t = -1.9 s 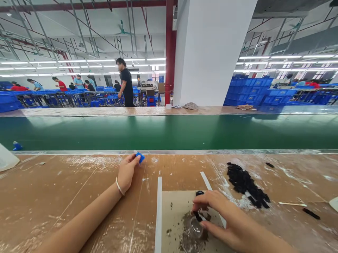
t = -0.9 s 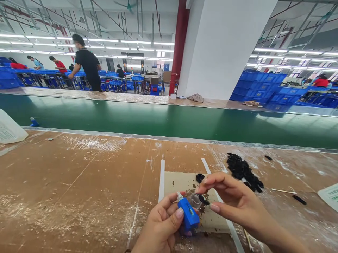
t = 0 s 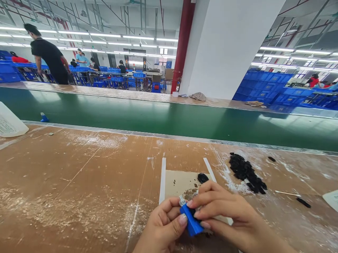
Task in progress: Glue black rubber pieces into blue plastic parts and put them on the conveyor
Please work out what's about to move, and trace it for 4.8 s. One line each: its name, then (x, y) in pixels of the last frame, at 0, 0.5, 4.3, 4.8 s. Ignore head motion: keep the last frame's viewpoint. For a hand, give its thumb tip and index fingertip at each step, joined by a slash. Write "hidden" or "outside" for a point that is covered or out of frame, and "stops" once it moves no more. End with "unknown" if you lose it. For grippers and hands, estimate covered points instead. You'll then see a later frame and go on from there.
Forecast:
blue plastic part with white tip: (191, 219) (173, 213) hidden hidden
left hand: (188, 217)/(184, 205) (173, 209)/(175, 199) unknown
right hand: (203, 223)/(196, 223) outside/(179, 214) (234, 159)/(236, 162) (235, 173)/(231, 172)

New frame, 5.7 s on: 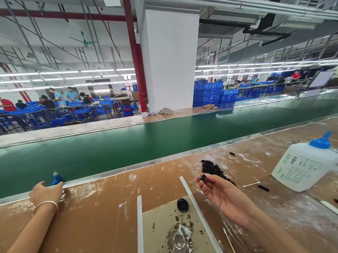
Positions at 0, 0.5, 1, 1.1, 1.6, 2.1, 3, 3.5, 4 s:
blue plastic part with white tip: (57, 179) (66, 176) (74, 177) (78, 181) (85, 223) (93, 220) (98, 238) (99, 241) (104, 238)
black rubber piece: (203, 178) (203, 183) (199, 191) (199, 192) (213, 210) (231, 233) (238, 236) (242, 237) hidden
left hand: (62, 181)/(46, 182) (72, 174)/(54, 172) (79, 177)/(76, 174) (83, 182)/(81, 177) (93, 217)/(94, 214) (100, 214)/(105, 199) (111, 221)/(108, 209) (113, 224)/(111, 209) (114, 223)/(115, 205)
right hand: (206, 177)/(204, 176) (207, 182)/(203, 177) (198, 195)/(195, 190) (199, 195)/(196, 192) (202, 202)/(200, 209) (232, 224)/(225, 223) (241, 233)/(232, 236) (246, 226)/(235, 219) (245, 239)/(232, 228)

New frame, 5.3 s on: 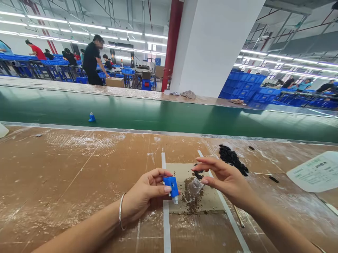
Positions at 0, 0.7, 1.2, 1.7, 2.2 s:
blue plastic part with white tip: (171, 188) (169, 180) (169, 175) (171, 183) (174, 189)
black rubber piece: (198, 175) (199, 172) (202, 182) (193, 181) (179, 185)
left hand: (174, 190)/(171, 178) (170, 185)/(172, 170) (171, 180)/(171, 171) (171, 176)/(177, 186) (174, 183)/(180, 195)
right hand: (201, 179)/(196, 159) (201, 176)/(194, 161) (206, 186)/(196, 175) (198, 186)/(192, 171) (186, 190)/(178, 177)

